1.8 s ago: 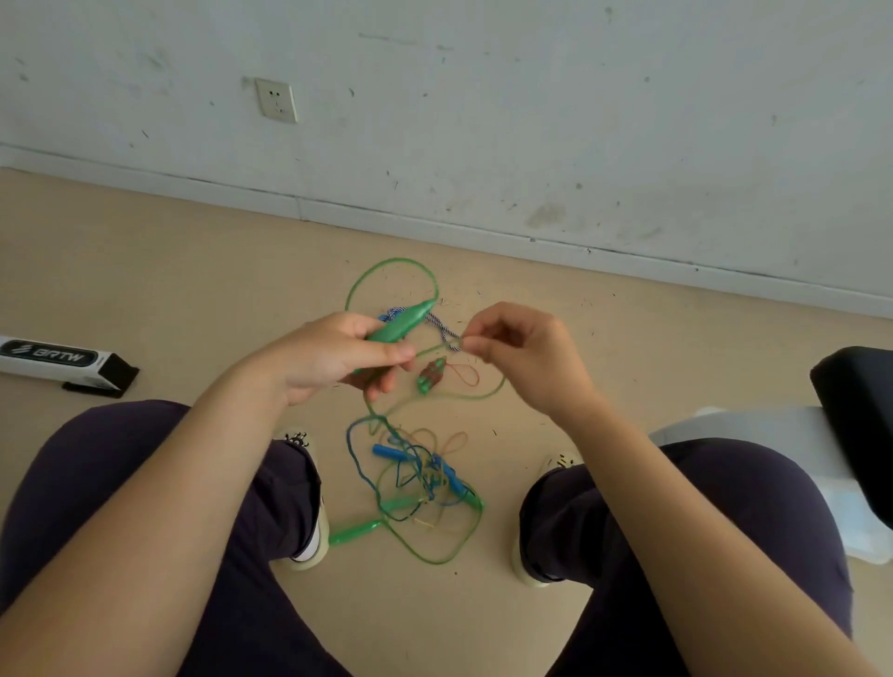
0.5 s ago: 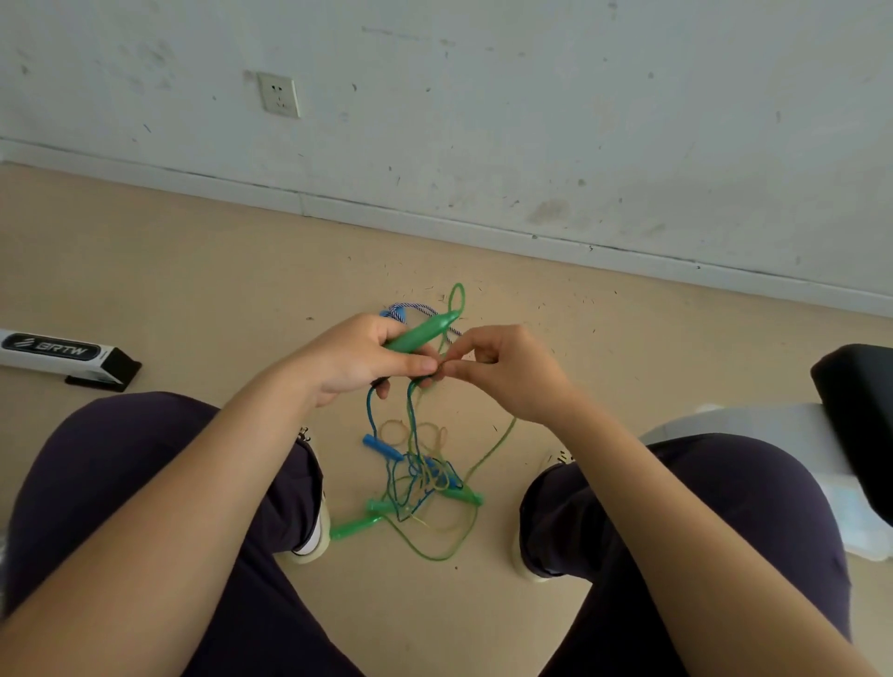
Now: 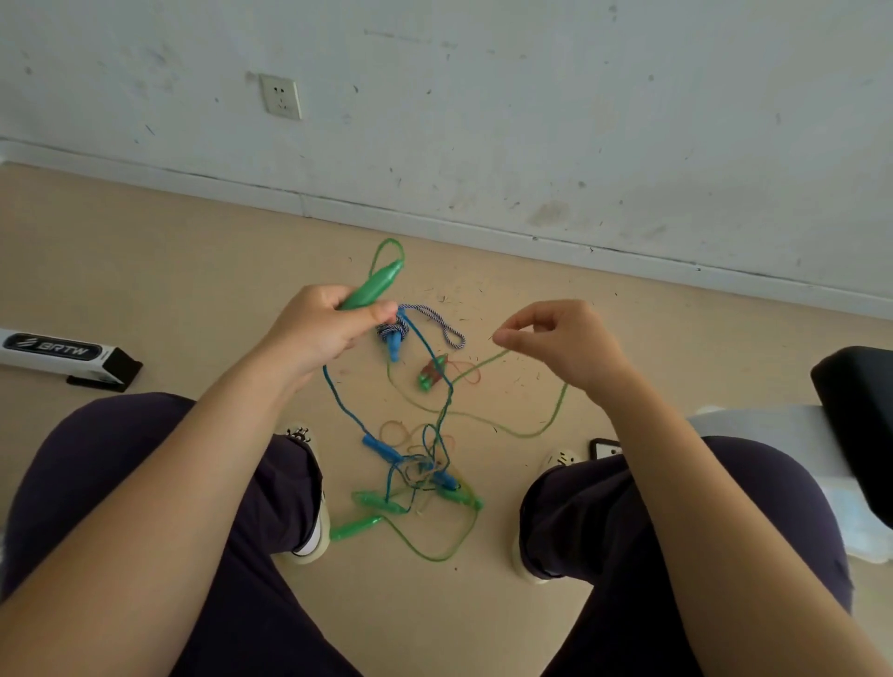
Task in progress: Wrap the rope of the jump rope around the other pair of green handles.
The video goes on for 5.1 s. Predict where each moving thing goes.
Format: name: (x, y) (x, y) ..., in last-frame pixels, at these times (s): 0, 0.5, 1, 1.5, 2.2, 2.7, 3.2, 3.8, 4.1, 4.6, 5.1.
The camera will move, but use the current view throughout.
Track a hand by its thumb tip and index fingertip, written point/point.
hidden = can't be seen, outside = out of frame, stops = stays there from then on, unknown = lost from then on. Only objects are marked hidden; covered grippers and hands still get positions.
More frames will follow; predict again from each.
green jump rope with green handles: (373, 288) (435, 340) (424, 347) (411, 341) (414, 351) (413, 350) (406, 348) (391, 340) (408, 340) (409, 342) (378, 331)
blue-corded jump rope with green handles: (393, 454) (389, 486) (389, 486) (384, 478) (382, 482) (386, 480) (379, 478) (370, 470) (382, 476) stops
tan-corded jump rope with blue handles: (414, 462) (414, 464) (414, 464) (402, 472) (403, 468) (405, 470) (400, 474) (399, 481) (400, 487) (406, 488) (405, 482)
left hand: (395, 302)/(390, 317) (427, 338)/(443, 334) (453, 368)/(453, 371) (446, 356)/(438, 371) (439, 374)/(428, 381) (445, 374)/(435, 376) (436, 372)/(426, 374) (420, 359)/(413, 369) (441, 358)/(432, 371) (440, 360)/(430, 370) (412, 342)/(405, 361)
right hand: (497, 331)/(503, 334) (461, 354)/(446, 359) (463, 341)/(455, 343) (456, 338)/(449, 347) (455, 352)/(464, 333) (441, 374)/(460, 359) (445, 374)/(447, 355) (499, 321)/(502, 319) (443, 370)/(448, 364) (447, 360)/(450, 344) (492, 316)/(492, 325)

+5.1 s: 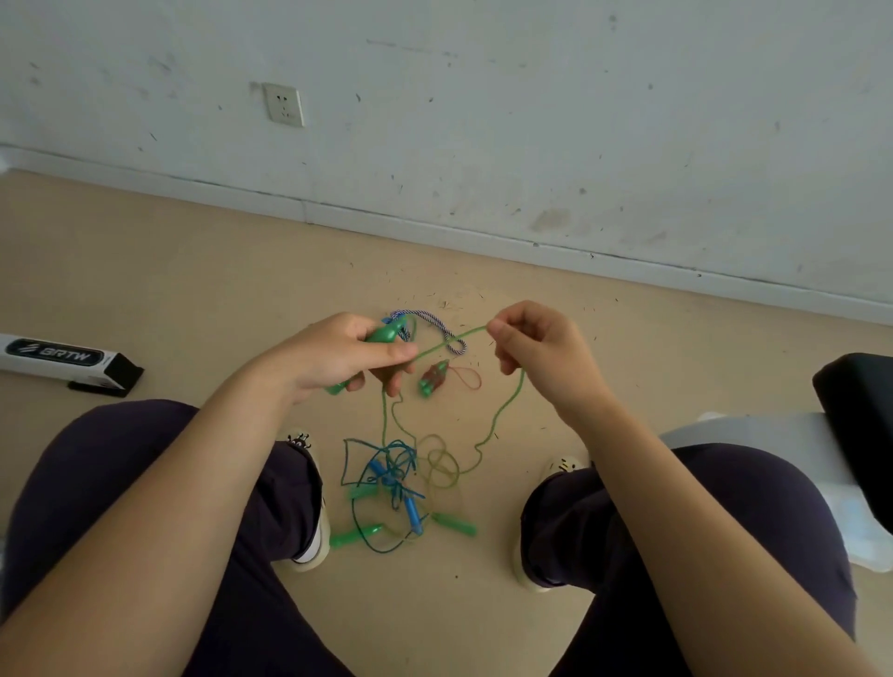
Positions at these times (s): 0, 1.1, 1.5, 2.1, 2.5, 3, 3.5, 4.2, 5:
green jump rope with green handles: (380, 338) (402, 333) (412, 340) (409, 337) (394, 332) (387, 337) (402, 353) (413, 360) (405, 337)
blue-corded jump rope with green handles: (380, 486) (380, 486) (385, 462) (381, 462) (386, 458) (387, 450) (386, 446) (400, 455) (410, 443)
tan-corded jump rope with blue handles: (406, 490) (406, 490) (402, 486) (398, 488) (399, 488) (380, 477) (377, 470) (427, 479) (444, 453)
left hand: (413, 348)/(406, 367) (432, 350)/(431, 360) (442, 358)/(433, 370) (441, 355)/(434, 373) (423, 350)/(418, 362) (415, 355)/(411, 364) (428, 374)/(426, 382) (439, 388)/(435, 383) (441, 353)/(445, 343)
right hand: (493, 322)/(493, 332) (472, 336)/(477, 334) (445, 370)/(449, 360) (450, 366)/(451, 356) (473, 344)/(477, 329) (485, 327)/(490, 318) (495, 327)/(492, 324) (455, 374)/(458, 375) (468, 361)/(474, 361)

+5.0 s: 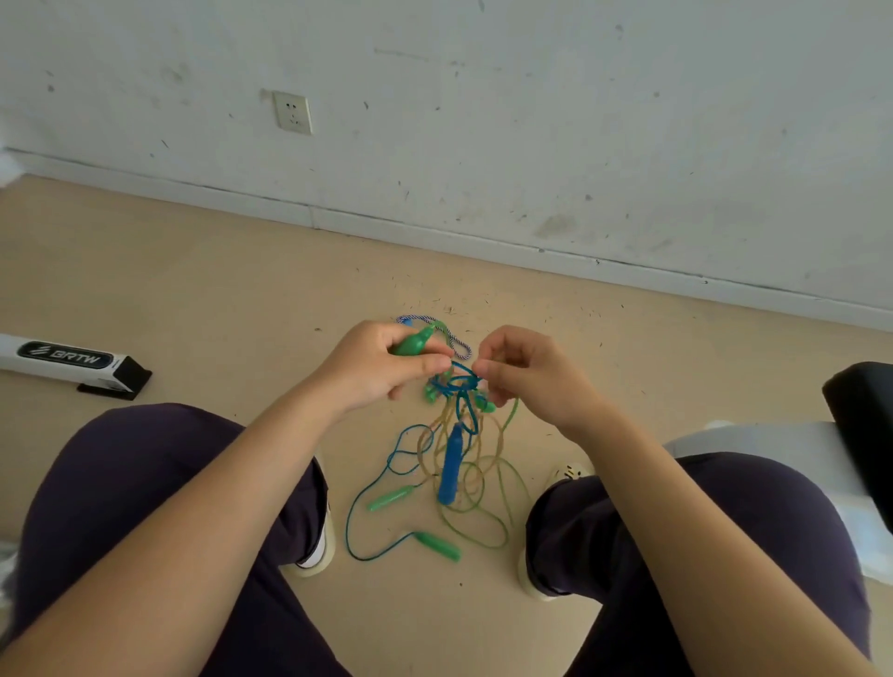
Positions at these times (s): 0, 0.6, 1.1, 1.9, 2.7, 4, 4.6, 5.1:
green jump rope with green handles: (413, 343) (426, 362) (409, 343) (412, 346) (422, 362) (420, 353) (423, 364) (417, 360)
tan-corded jump rope with blue handles: (451, 459) (440, 451) (421, 433) (434, 442) (446, 451) (465, 438) (461, 441) (450, 441)
left hand: (448, 360)/(453, 349) (466, 400)/(459, 358) (447, 362)/(434, 354) (440, 362)/(433, 367) (457, 397)/(432, 382) (451, 392)/(426, 368) (449, 384)/(453, 364) (437, 382)/(436, 365)
right hand: (475, 367)/(481, 367) (469, 366)/(472, 364) (478, 355)/(485, 355) (456, 378)/(465, 375) (472, 368)/(474, 366) (471, 374)/(468, 357) (463, 376)/(464, 359) (490, 371)/(484, 348)

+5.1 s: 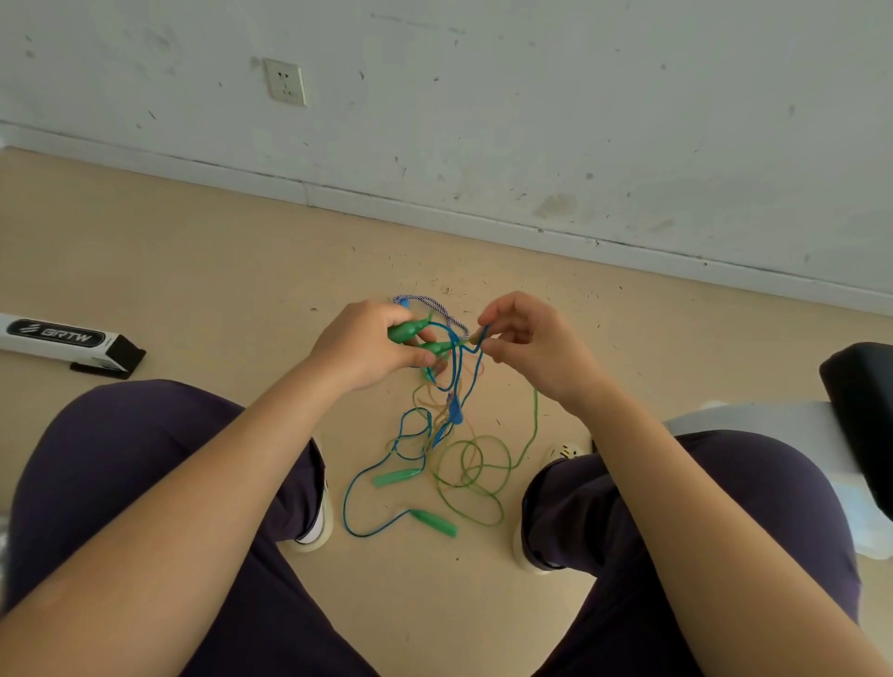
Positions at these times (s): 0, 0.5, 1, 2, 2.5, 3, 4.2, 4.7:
green jump rope with green handles: (416, 336) (419, 333) (422, 334) (422, 332) (438, 327) (434, 361) (438, 360) (446, 314)
blue-corded jump rope with green handles: (419, 433) (421, 434) (418, 434) (413, 435) (402, 477) stops
tan-corded jump rope with blue handles: (449, 417) (457, 428) (446, 427) (437, 435) (405, 465) stops
left hand: (435, 360)/(435, 342) (442, 358)/(444, 337) (443, 358)/(446, 338) (448, 350)/(442, 337) (455, 320)/(440, 315) (466, 392)/(459, 378) (474, 395)/(452, 375) (443, 303)/(445, 329)
right hand: (490, 348)/(484, 325) (468, 341)/(484, 337) (462, 346)/(471, 341) (468, 344)/(473, 347) (500, 308)/(504, 320) (457, 355)/(459, 340) (454, 357)/(454, 355) (481, 301)/(471, 330)

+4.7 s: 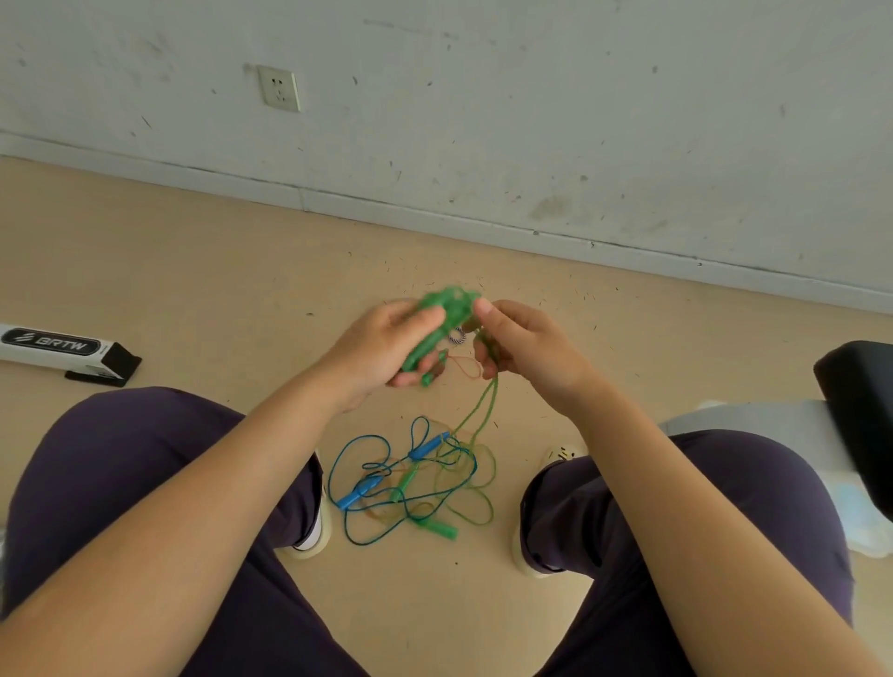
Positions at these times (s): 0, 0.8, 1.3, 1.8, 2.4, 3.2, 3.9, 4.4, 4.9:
green jump rope with green handles: (440, 318) (446, 357) (449, 360) (453, 350) (457, 315) (452, 312) (452, 309) (457, 306) (420, 303)
left hand: (437, 307)/(439, 333) (452, 372)/(447, 377) (461, 376)/(455, 358) (457, 352)/(457, 358) (444, 326)/(450, 332) (445, 318)/(447, 316) (445, 298)/(437, 316) (445, 316)/(460, 304) (420, 311)/(426, 307)
right hand: (474, 305)/(465, 334) (467, 336)/(471, 330) (452, 323)/(457, 341) (463, 317)/(469, 329) (464, 318)/(448, 329) (463, 309)/(451, 337) (456, 317)/(444, 323) (462, 313)/(456, 341) (458, 341)/(460, 355)

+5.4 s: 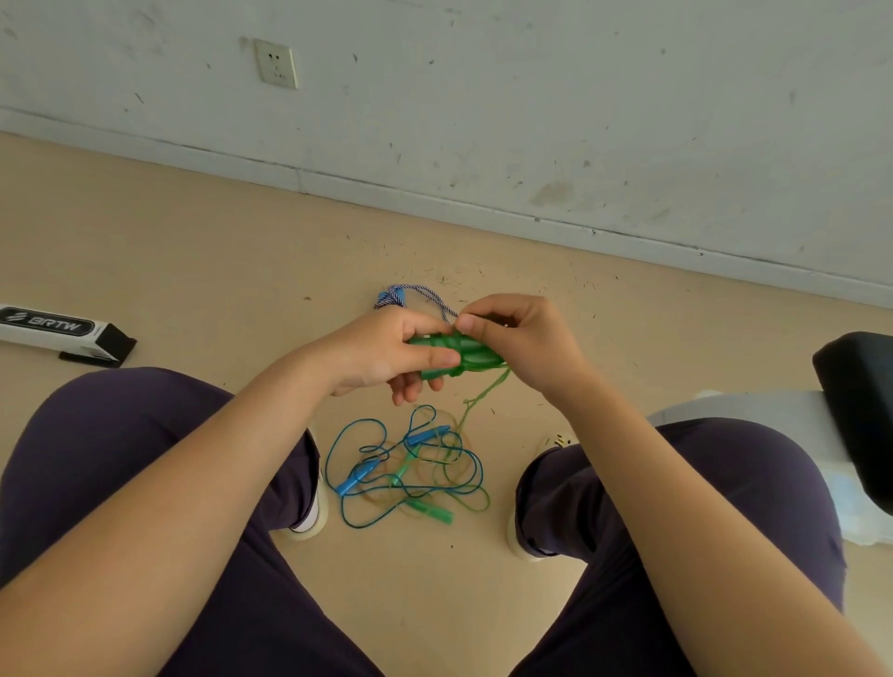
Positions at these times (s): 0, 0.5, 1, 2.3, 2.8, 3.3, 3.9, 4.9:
green jump rope with green handles: (459, 352) (455, 350) (459, 333) (458, 294) (451, 286) (444, 300) (450, 363) (468, 335)
left hand: (456, 356)/(467, 346) (463, 350)/(463, 344) (461, 326)/(450, 330) (446, 295)/(460, 303) (459, 304)/(451, 300) (438, 310)/(434, 310) (444, 377)/(446, 375) (458, 350)/(450, 378)
right hand: (459, 320)/(454, 322) (449, 319)/(463, 318) (454, 308)/(456, 325) (467, 301)/(449, 309) (459, 284)/(467, 335) (459, 319)/(472, 346) (447, 367)/(479, 339) (467, 318)/(467, 312)

